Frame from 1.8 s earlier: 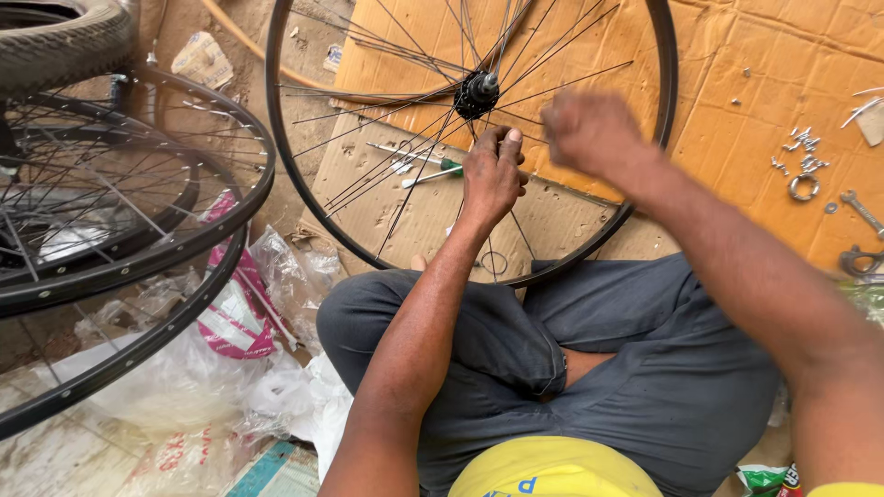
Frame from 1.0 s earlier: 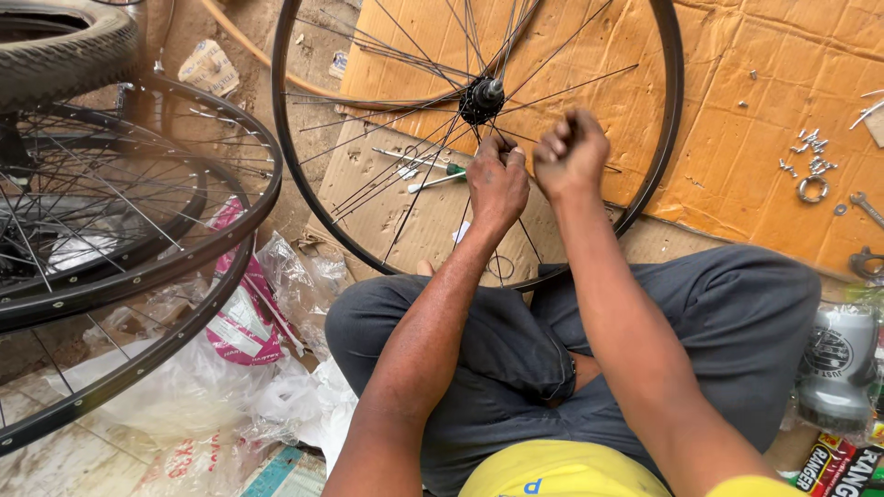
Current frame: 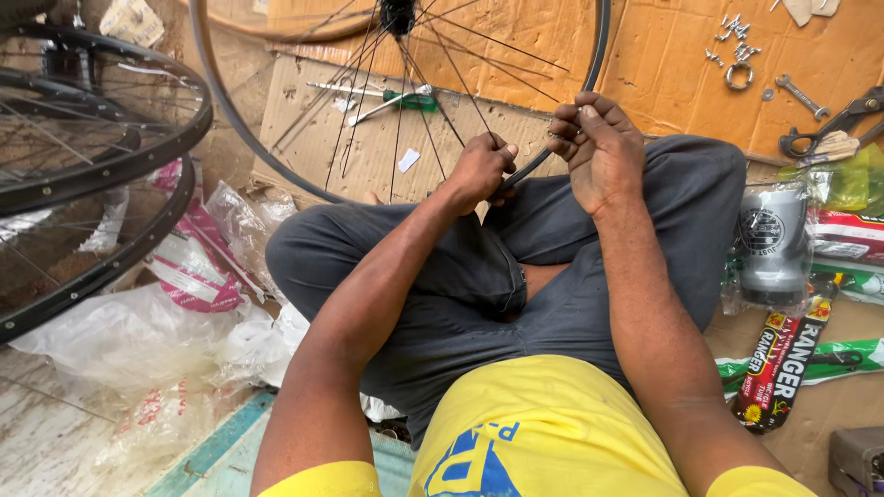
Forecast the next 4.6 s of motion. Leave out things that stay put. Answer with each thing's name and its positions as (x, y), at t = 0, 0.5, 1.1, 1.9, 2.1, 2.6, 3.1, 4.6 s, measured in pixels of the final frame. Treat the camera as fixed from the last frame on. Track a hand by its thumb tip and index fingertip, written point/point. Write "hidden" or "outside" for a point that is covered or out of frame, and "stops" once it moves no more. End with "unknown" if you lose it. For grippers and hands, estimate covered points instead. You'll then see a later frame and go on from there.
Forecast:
left hand: (515, 145)/(510, 157) (520, 121)/(504, 126) (513, 100)/(511, 116) (515, 100)/(510, 118) (515, 102)/(511, 123) (509, 106)/(496, 114) (538, 120)/(524, 133) (536, 111)/(517, 128)
right hand: (589, 109)/(582, 99) (567, 123)/(575, 120) (535, 144)/(545, 140) (527, 143)/(544, 141) (529, 142)/(545, 137) (530, 141)/(545, 136) (529, 142)/(542, 133) (536, 135)/(541, 128)

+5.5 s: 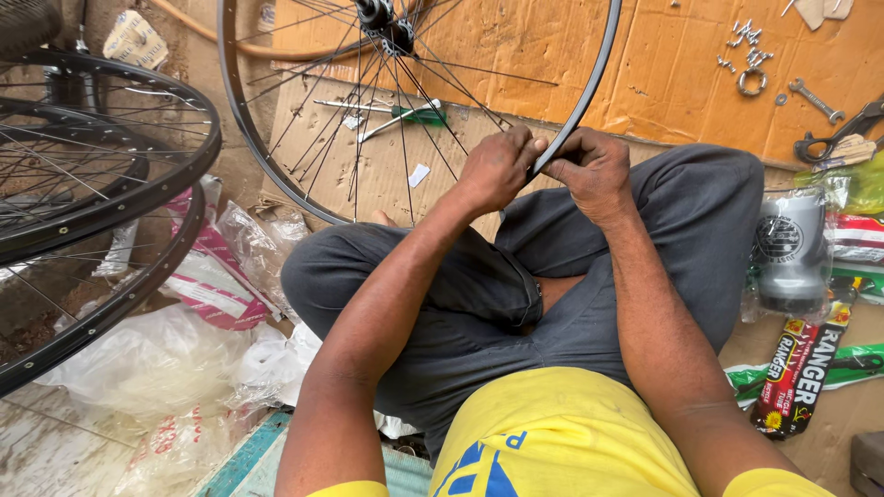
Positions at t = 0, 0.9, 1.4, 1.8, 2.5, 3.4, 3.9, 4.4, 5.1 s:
left hand: (544, 142)/(526, 155) (508, 133)/(503, 142) (523, 145)/(510, 145) (531, 148)/(515, 139) (537, 152)/(519, 143) (543, 146)/(525, 138) (542, 147)/(521, 143) (557, 143)/(551, 153) (561, 136)/(551, 146)
right hand: (544, 161)/(549, 156) (575, 124)/(573, 115) (611, 138)/(601, 122) (553, 177)/(558, 168) (554, 172)/(558, 172) (551, 172)/(556, 172) (557, 166)/(561, 163) (562, 165)/(562, 156) (563, 161)/(567, 155)

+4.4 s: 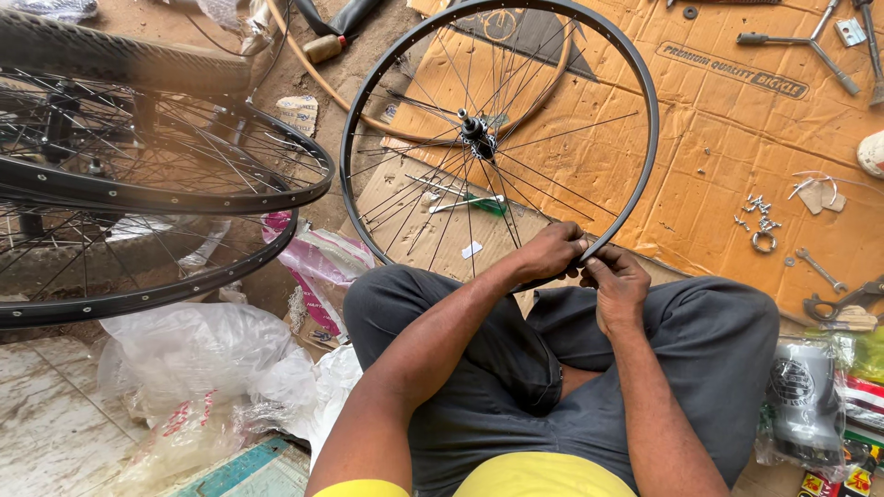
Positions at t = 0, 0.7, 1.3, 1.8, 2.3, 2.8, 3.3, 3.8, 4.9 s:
left hand: (591, 240)/(584, 249) (594, 237)/(585, 246) (598, 233)/(582, 247) (599, 236)/(590, 243) (590, 233)/(574, 247) (598, 240)/(588, 251) (590, 243)/(579, 254) (572, 250)/(561, 256) (512, 189)/(500, 172)
right hand: (591, 259)/(593, 253) (593, 256)/(597, 253) (595, 259)/(598, 255) (592, 257)/(596, 248) (593, 257)/(596, 250) (595, 257)/(598, 250) (611, 251)/(612, 248) (597, 233)/(605, 232) (486, 112)/(485, 117)

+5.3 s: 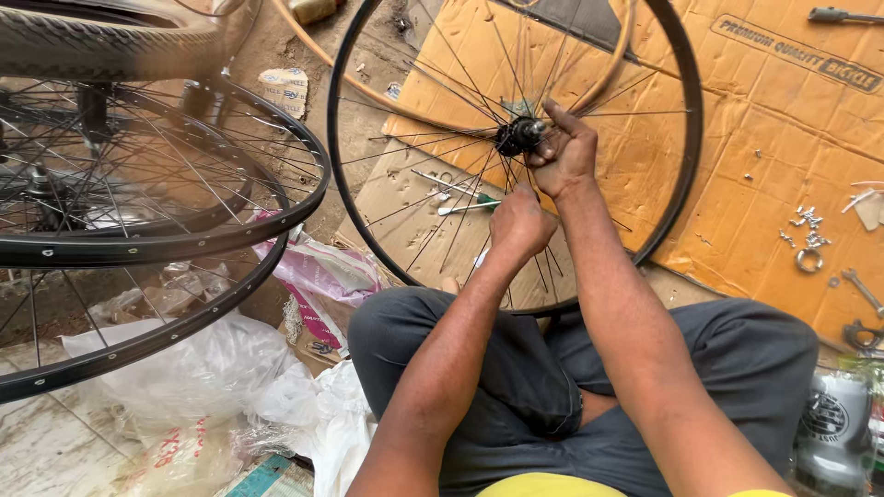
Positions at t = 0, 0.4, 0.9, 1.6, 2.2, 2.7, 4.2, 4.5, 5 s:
black spoked bicycle wheel: (515, 137) (504, 131) (493, 133) (492, 130) (490, 127) (502, 127) (491, 126) stops
handful of small silver spoke nipples: (807, 226) (807, 226) (807, 226) (807, 226) hidden hidden (654, 297) hidden hidden
left hand: (541, 208)/(528, 197) (536, 194)/(524, 194) (532, 194)/(520, 189) (535, 195)/(522, 193) (550, 201)/(547, 212) (577, 257)/(565, 261) (585, 244)/(574, 247) (600, 235)/(594, 230) (598, 226)/(586, 229)
right hand: (554, 103)/(546, 98) (594, 133)/(588, 136) (556, 187)/(560, 170) (556, 171)/(560, 169) (786, 210)/(786, 194) (779, 232)/(793, 203) (655, 278)/(654, 270) (617, 275)/(623, 269) (604, 264)/(607, 262)

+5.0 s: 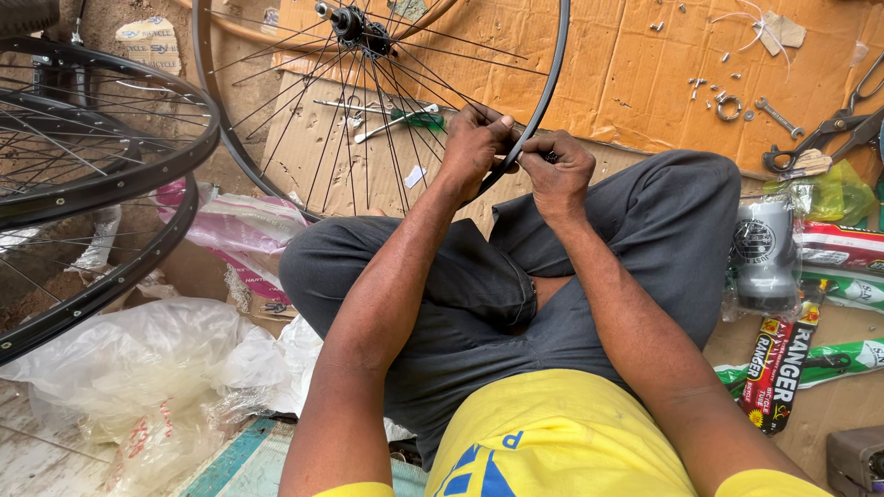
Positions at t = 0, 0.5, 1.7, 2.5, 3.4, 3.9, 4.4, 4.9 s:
left hand: (509, 116)/(500, 123) (515, 129)/(504, 136) (519, 133)/(508, 140) (506, 121)/(491, 126) (536, 136)/(528, 140) (526, 130)/(513, 144) (527, 135)/(520, 143) (514, 123)/(504, 138)
right hand: (522, 152)/(524, 149) (527, 163)/(530, 166) (527, 165)/(539, 159) (535, 159)/(540, 151) (534, 153)/(536, 148) (532, 155)/(533, 151) (543, 153)/(539, 155) (539, 152)/(536, 151)

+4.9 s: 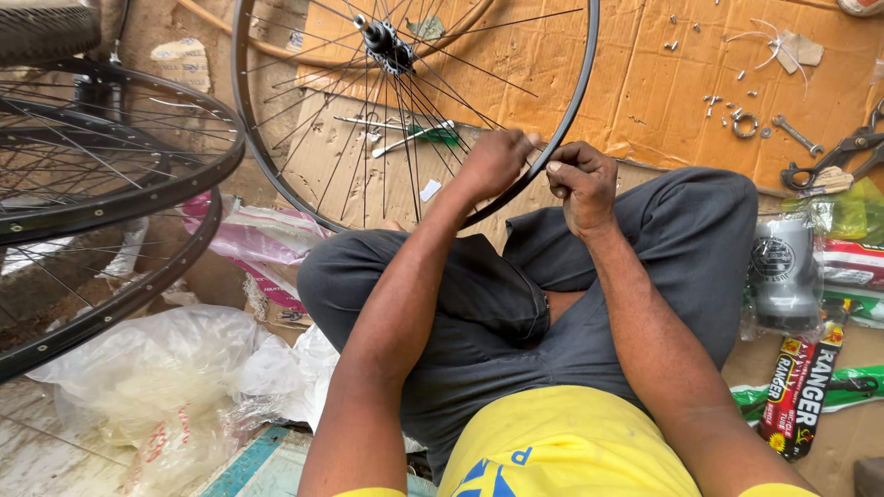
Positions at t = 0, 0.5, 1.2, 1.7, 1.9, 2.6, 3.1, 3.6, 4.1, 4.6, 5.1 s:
black spoked bicycle wheel: (395, 52) (404, 52) (396, 68) (403, 58) stops
left hand: (531, 138)/(521, 152) (540, 170)/(533, 177) (528, 178)/(509, 192) (515, 158)/(506, 164) (515, 155)/(507, 164) (529, 156)/(518, 157) (528, 150)/(517, 150) (530, 151)/(520, 153) (530, 151)/(520, 154) (532, 152)/(523, 156) (547, 155)/(542, 163)
right hand: (556, 166)/(553, 164) (565, 179)/(559, 180) (564, 158)/(561, 161) (552, 177)/(555, 178) (573, 169)/(577, 167) (585, 163)/(579, 158) (561, 172)/(561, 168) (547, 174)/(552, 167) stops

